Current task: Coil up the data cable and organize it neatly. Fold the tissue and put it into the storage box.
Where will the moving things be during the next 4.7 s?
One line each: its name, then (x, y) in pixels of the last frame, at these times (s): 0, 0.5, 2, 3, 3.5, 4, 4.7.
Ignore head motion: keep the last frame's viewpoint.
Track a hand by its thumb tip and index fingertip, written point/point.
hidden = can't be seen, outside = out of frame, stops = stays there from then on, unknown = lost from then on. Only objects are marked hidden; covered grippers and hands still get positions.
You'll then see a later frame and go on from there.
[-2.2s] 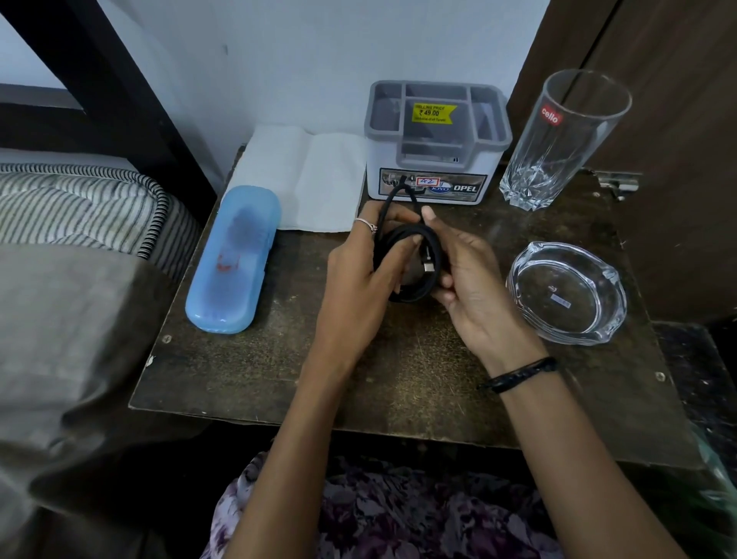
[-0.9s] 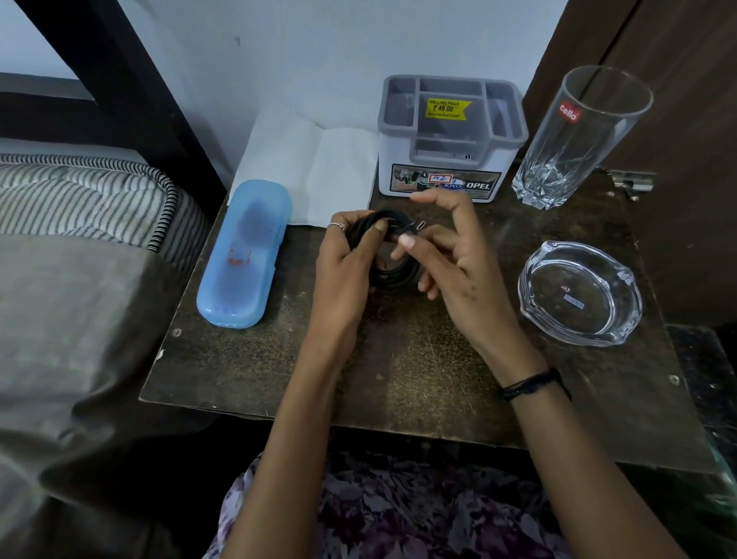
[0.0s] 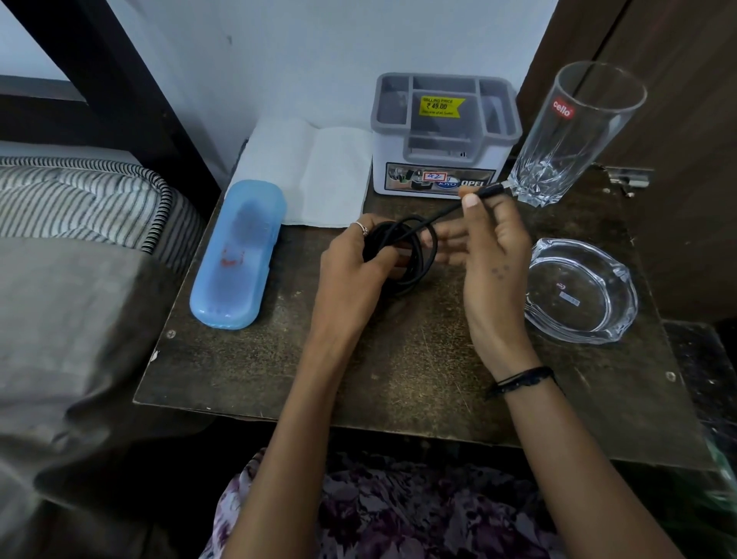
black data cable: (402, 250) (393, 248) (387, 237) (381, 255) (345, 245) (329, 274) (329, 274)
bunch of white tissues: (304, 172) (304, 172) (304, 172) (304, 172) (304, 172) (304, 172) (303, 153)
left hand: (389, 252)/(407, 231) (381, 249)/(380, 203) (372, 236)/(387, 183) (373, 241)/(382, 211) (344, 244)/(338, 197) (314, 206)/(320, 184) (303, 215)/(307, 198)
right hand: (472, 197)/(459, 198) (438, 220)/(435, 197) (381, 260)/(394, 214) (409, 248)/(416, 250) (363, 239)/(370, 243) (350, 189)/(361, 210) (314, 181)/(323, 192)

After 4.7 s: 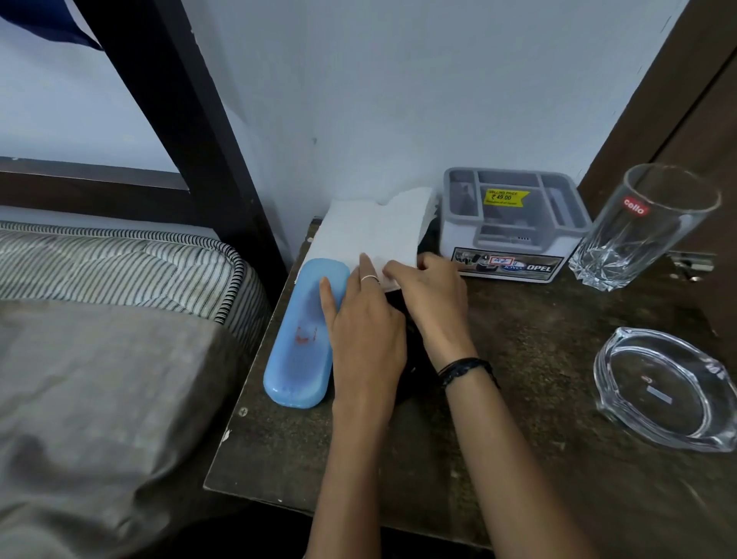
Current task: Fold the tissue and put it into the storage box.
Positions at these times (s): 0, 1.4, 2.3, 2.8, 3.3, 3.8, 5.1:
bunch of white tissues: (374, 236) (519, 357) (537, 331) (537, 328) (535, 324) (532, 329) (559, 319)
left hand: (376, 296)/(374, 276) (515, 348)/(522, 325) (506, 327)/(515, 317) (504, 329)/(513, 316) (504, 328)/(511, 318) (508, 326)/(513, 325) (466, 274)/(483, 268)
right hand: (385, 262)/(392, 273) (573, 345)/(612, 292) (549, 363)/(563, 340) (555, 362)/(560, 330) (551, 353)/(582, 301) (547, 363)/(553, 347) (604, 336)/(618, 291)

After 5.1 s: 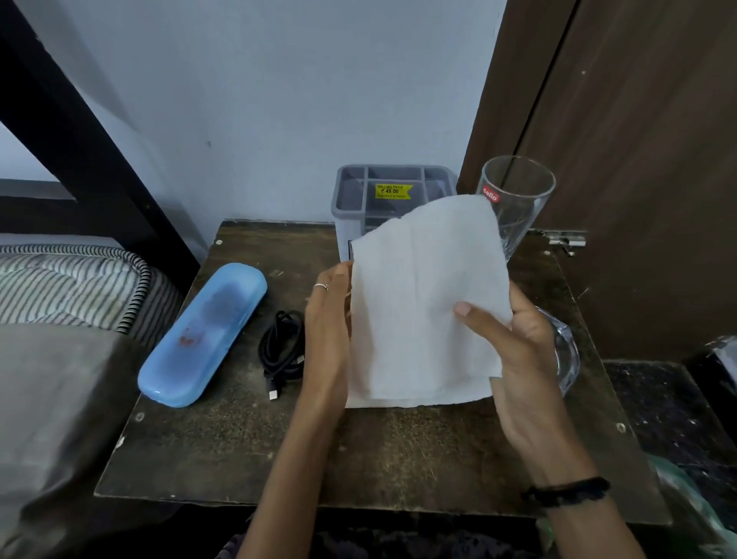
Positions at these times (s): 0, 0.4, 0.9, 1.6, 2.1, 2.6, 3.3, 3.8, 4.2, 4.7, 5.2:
bunch of white tissues: (426, 300) (430, 303) (440, 316) (425, 287) (444, 135) (413, 136) (403, 165) (399, 169) stops
bunch of white tissues: (409, 400) (409, 400) (409, 400) (409, 400) (409, 400) (409, 400) (409, 400) (409, 400) (409, 400) (383, 311) (386, 323)
left hand: (346, 266)/(366, 259) (368, 272)/(401, 293) (419, 315)/(428, 310) (404, 324)/(407, 286) (395, 205)/(402, 163) (367, 196)/(375, 137) (367, 188)/(367, 192) (365, 184)/(358, 154) (391, 346)/(351, 299) (381, 286)/(335, 268) (368, 325)/(382, 290)
right hand: (448, 310)/(460, 270) (464, 310)/(467, 293) (433, 318)/(440, 288) (430, 319)/(435, 280) (448, 209)/(433, 182) (422, 190)/(418, 173) (421, 188)/(429, 196) (427, 169)/(439, 148) (428, 326)/(433, 300) (399, 331)/(405, 309) (415, 286)/(422, 264)

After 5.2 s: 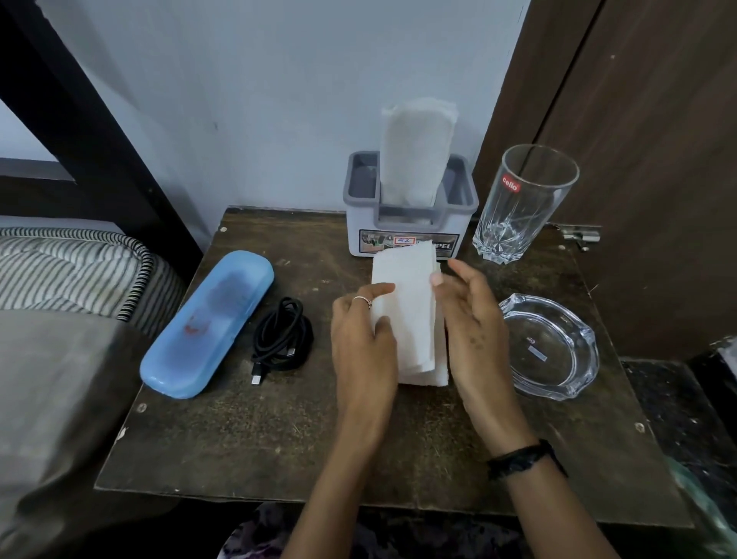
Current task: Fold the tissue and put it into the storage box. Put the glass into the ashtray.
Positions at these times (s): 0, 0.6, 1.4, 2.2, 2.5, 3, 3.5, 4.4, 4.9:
bunch of white tissues: (409, 313) (426, 268) (428, 118) (412, 158) (413, 171) (413, 173) stops
tall drinking glass with red label: (522, 204) (522, 204) (522, 204) (522, 204) (522, 204) (522, 204) (522, 204) (538, 193) (604, 171)
left hand: (379, 317)/(394, 281) (394, 283)/(396, 254) (390, 188)/(384, 165) (402, 186)/(382, 176) (393, 194)/(382, 196) (394, 182)/(379, 187) (395, 187)/(376, 169) (513, 223)/(520, 162) (587, 210)/(577, 109)
right hand: (430, 277)/(437, 255) (422, 301)/(443, 255) (438, 169)/(447, 147) (422, 194)/(426, 166) (429, 202)/(429, 177) (429, 178)/(430, 180) (441, 163)/(458, 149) (519, 209)/(541, 185) (581, 182)/(624, 172)

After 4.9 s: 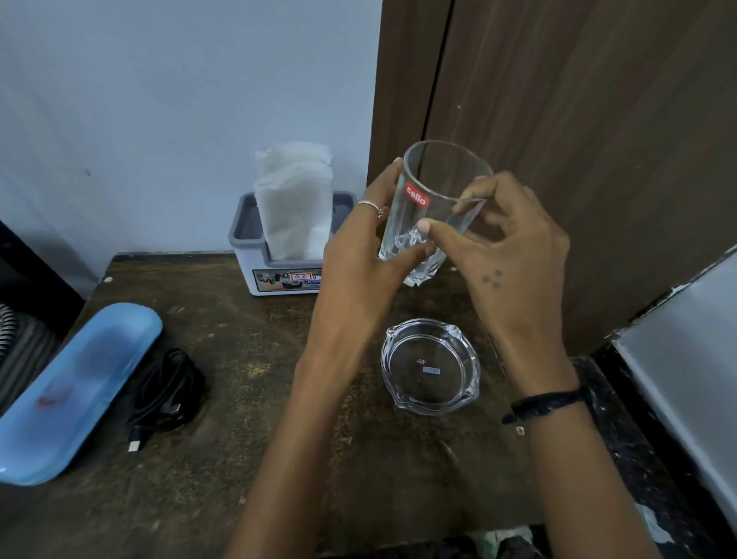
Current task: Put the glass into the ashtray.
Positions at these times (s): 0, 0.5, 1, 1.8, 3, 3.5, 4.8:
tall drinking glass with red label: (430, 212) (454, 320) (440, 336) (448, 335) (421, 254) (416, 238) (410, 230)
clear glass ashtray: (430, 365) (430, 365) (430, 365) (430, 365) (413, 291) (407, 275) (403, 265)
left hand: (437, 242)/(412, 158) (470, 367)/(423, 269) (448, 375)/(406, 293) (442, 386)/(411, 297) (395, 323)/(385, 312) (392, 317)/(380, 291) (390, 305)/(369, 264)
right hand: (424, 220)/(456, 209) (459, 342)/(493, 315) (446, 359)/(475, 329) (464, 373)/(488, 287) (422, 312)/(452, 280) (416, 296)/(437, 275) (414, 299)/(438, 270)

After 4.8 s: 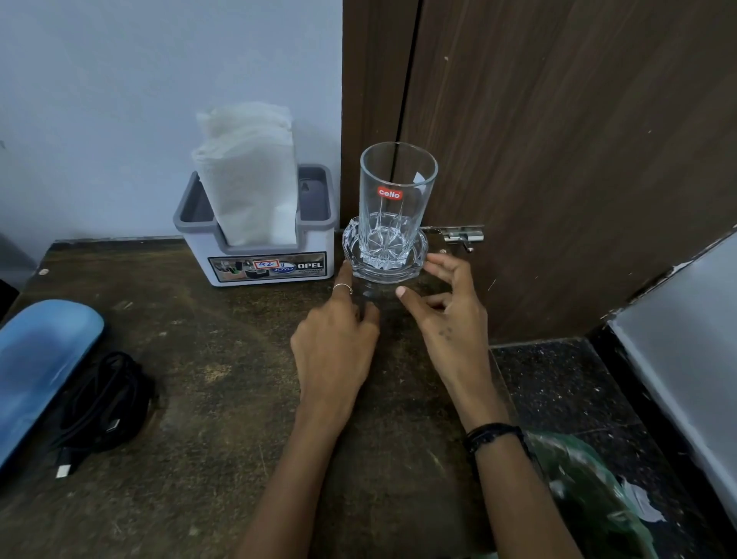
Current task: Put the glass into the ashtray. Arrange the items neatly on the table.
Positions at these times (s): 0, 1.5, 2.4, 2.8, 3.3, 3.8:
black data cable: (105, 406) (146, 299) (135, 257) stops
clear glass ashtray: (385, 248) (366, 257) stops
blue plastic case: (29, 375) (29, 375) outside (81, 325) (87, 281) (85, 275)
left hand: (371, 293)/(347, 246) (133, 346)/(120, 299) (3, 328)/(28, 288) (7, 347)/(12, 308) (60, 314)/(23, 299) (61, 313)/outside
right hand: (397, 286)/(425, 252) (166, 340)/(151, 319) (31, 344)/(51, 318) outside/(11, 325) (66, 340)/(83, 303) (67, 350)/(75, 293)

